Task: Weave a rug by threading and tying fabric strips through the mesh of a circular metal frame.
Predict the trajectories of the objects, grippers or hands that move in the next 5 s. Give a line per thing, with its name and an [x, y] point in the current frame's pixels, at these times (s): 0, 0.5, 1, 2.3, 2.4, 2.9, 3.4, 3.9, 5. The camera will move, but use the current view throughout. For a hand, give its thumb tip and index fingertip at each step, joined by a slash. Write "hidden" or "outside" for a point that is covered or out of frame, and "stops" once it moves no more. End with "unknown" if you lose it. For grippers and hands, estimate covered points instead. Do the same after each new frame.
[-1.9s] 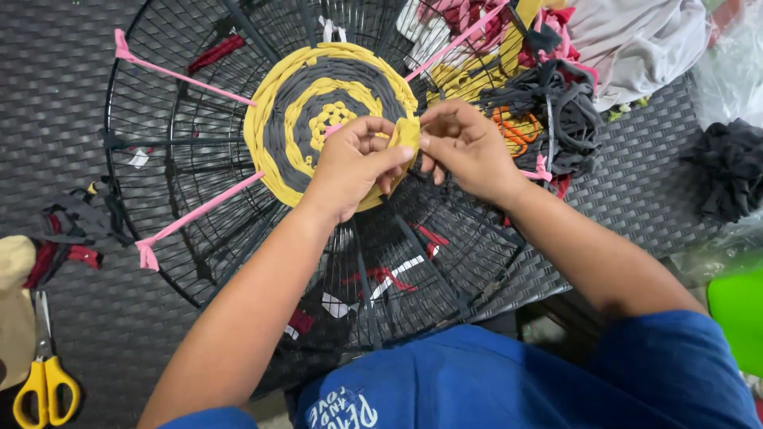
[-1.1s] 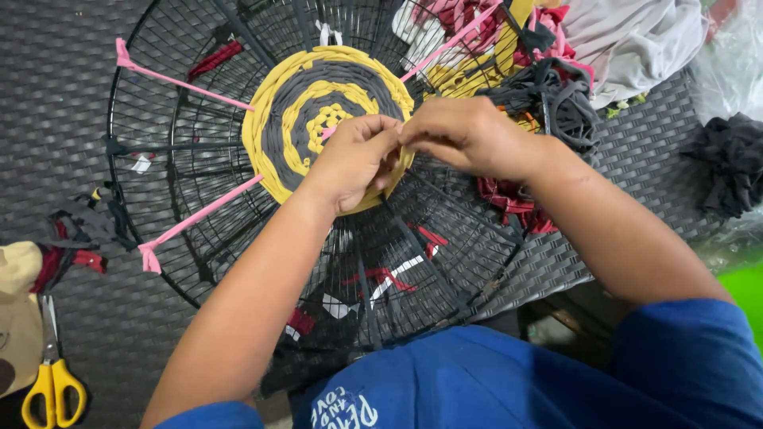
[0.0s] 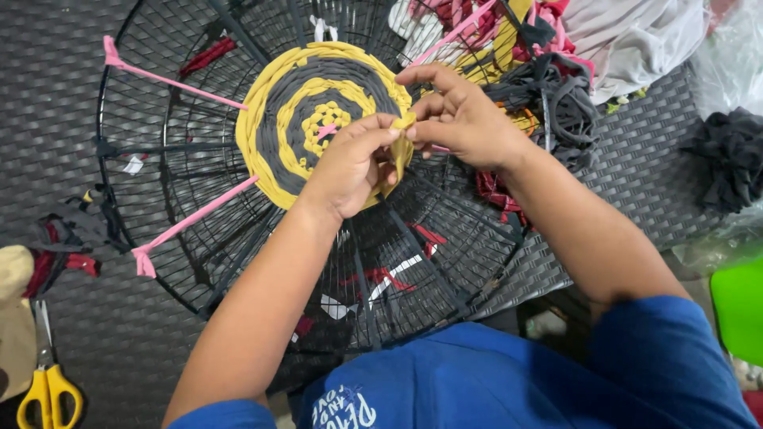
yellow fabric strip end of the weave: [402, 137] [410, 146] [406, 152] [415, 127] [407, 128] [385, 137] [387, 136] [393, 137] [393, 155]
long yellow fabric strip: [508, 36] [508, 36] [508, 36] [559, 29] [473, 68] [510, 103] [515, 106] [514, 111] [504, 121]
left hand: [393, 132]/[402, 131] [409, 155]/[411, 156] [402, 163]/[402, 158] [417, 136]/[421, 138] [410, 126]/[413, 134] [386, 121]/[383, 126] [383, 120]/[385, 120] [397, 139]/[395, 127] [389, 135]/[391, 137]
right hand: [414, 136]/[400, 83] [427, 135]/[418, 113] [559, 56]/[552, 44] [575, 7]/outside [485, 56]/[483, 43] [392, 122]/[391, 110] [395, 122]/[397, 121] [397, 130]/[398, 119] [403, 141]/[402, 134]

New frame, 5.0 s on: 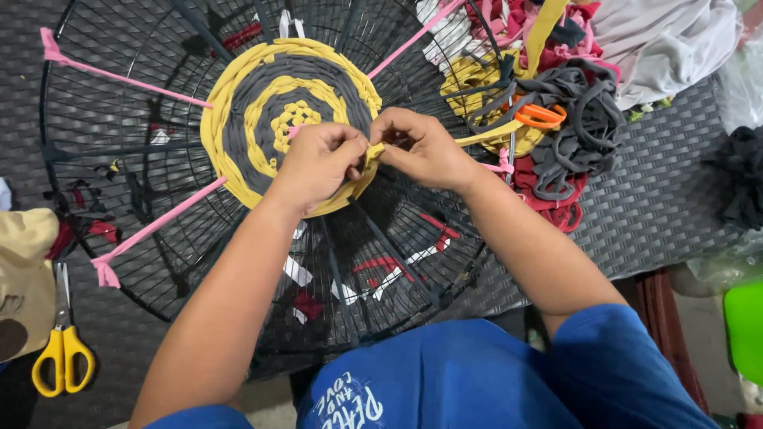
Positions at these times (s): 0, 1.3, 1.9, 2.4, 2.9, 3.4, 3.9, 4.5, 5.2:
yellow fabric strip end of the weave: [367, 164] [368, 168] [369, 159] [392, 170] [350, 159] hidden hidden hidden hidden
long yellow fabric strip: [483, 136] [482, 136] [492, 138] [412, 156] [428, 117] [412, 134] [404, 170] [403, 115] [415, 132]
left hand: [365, 143]/[368, 145] [374, 134]/[372, 131] [371, 133]/[375, 133] [396, 151]/[398, 156] [335, 122]/[336, 126] [366, 110]/[372, 117] [375, 99]/[385, 111] [325, 113]/[333, 127] [370, 138]/[374, 141]
right hand: [377, 152]/[376, 145] [385, 149]/[382, 148] [392, 142]/[388, 135] [417, 157]/[416, 154] [500, 68]/[521, 106] [440, 91]/[449, 89] [375, 88]/[399, 114] [490, 61]/[482, 66] [448, 53]/[440, 43]

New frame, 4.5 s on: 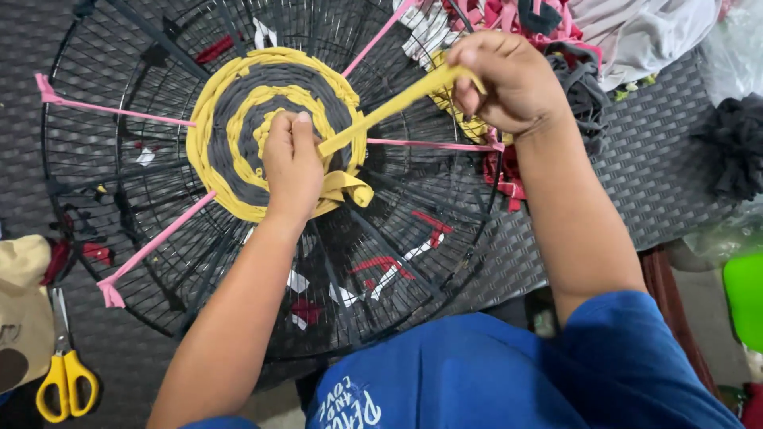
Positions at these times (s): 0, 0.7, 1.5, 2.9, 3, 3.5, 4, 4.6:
long yellow fabric strip: [381, 116] [395, 131] [350, 165] [326, 121] [314, 122] [313, 101] [356, 147] [345, 57]
left hand: [302, 120]/[312, 134] [351, 142]/[355, 144] [344, 134]/[337, 118] [212, 61]/[218, 60] [145, 45]/[146, 47] [212, 61]/[214, 54] [343, 163]/[318, 52] outside
right hand: [462, 53]/[454, 59] [419, 48]/[410, 39] [351, 137]/[341, 131] [369, 146]/[366, 138] [374, 145]/[374, 138] [383, 136]/[379, 127] [388, 137]/[382, 125] [374, 132]/[379, 122]

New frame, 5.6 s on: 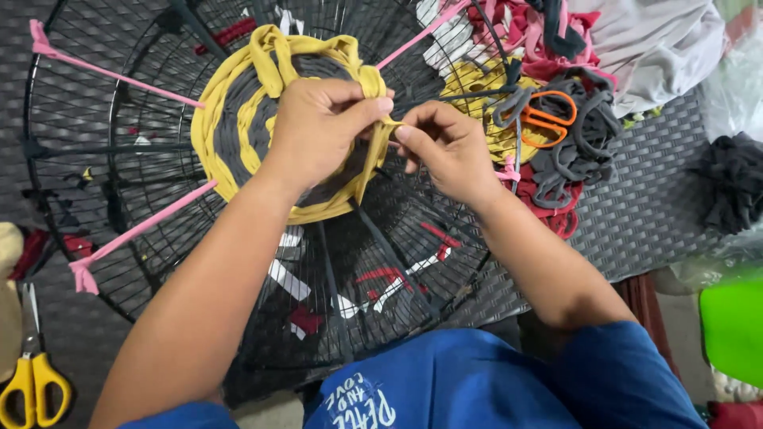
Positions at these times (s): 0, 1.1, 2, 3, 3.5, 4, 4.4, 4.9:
long yellow fabric strip: [367, 81] [402, 76] [428, 48] [429, 63] [446, 84] [419, 174] [413, 161] [393, 73]
left hand: [381, 108]/[387, 98] [384, 128]/[387, 113] [406, 158]/[405, 148] [394, 103]/[435, 94] [381, 150]/[407, 135] [391, 123]/[404, 125] [408, 134]/[418, 119] [360, 8]/[375, 15]
right hand: [404, 133]/[404, 129] [411, 77]/[412, 88] [438, 31]/[437, 44] [448, 56]/[447, 18] [445, 69]/[430, 70] [424, 159]/[417, 154] [432, 140]/[426, 145] [418, 153]/[398, 117]

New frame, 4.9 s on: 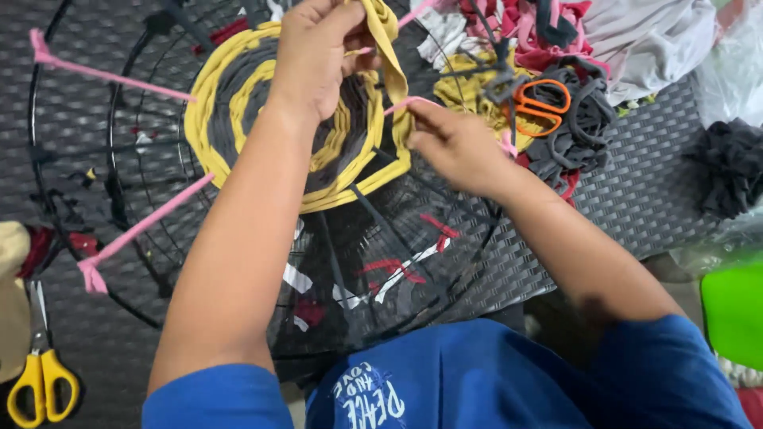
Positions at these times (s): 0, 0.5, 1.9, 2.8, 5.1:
long yellow fabric strip: [391, 66] [402, 42] [405, 21] [405, 17] [335, 29]
left hand: [359, 4]/[372, 10] outside [359, 47]/[363, 49] [373, 48]/[378, 24] [331, 13]/outside
right hand: [417, 142]/[396, 108] [407, 61]/[400, 75] [431, 27]/[434, 10] [399, 12]/[381, 4] outside

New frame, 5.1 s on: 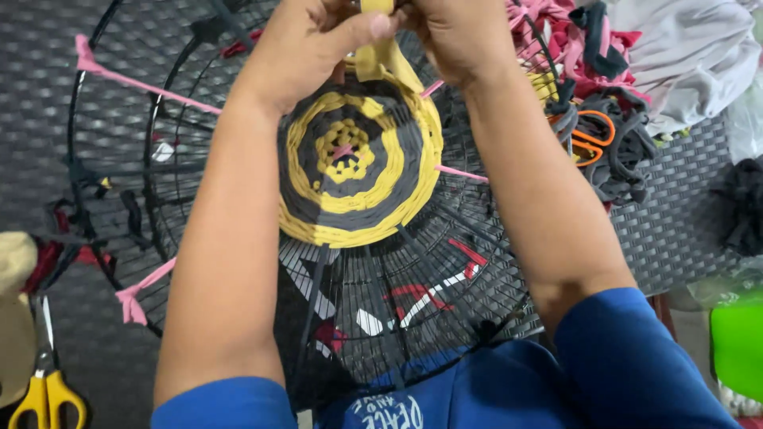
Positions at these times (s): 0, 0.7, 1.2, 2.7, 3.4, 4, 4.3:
long yellow fabric strip: [381, 48] [415, 18] [357, 40] [321, 59] [289, 43] [287, 49] [265, 71]
left hand: [383, 34]/[386, 13] [348, 17]/[357, 3] [361, 46]/[366, 33] [290, 50]/[285, 55] [259, 2]/[265, 1] [273, 81]/[280, 55] [260, 81]/[254, 64]
right hand: outside/[405, 0] outside [380, 48]/[377, 47] [390, 66]/[388, 55] [295, 68]/[273, 4] [300, 44]/[294, 38] [305, 59]/[279, 22]

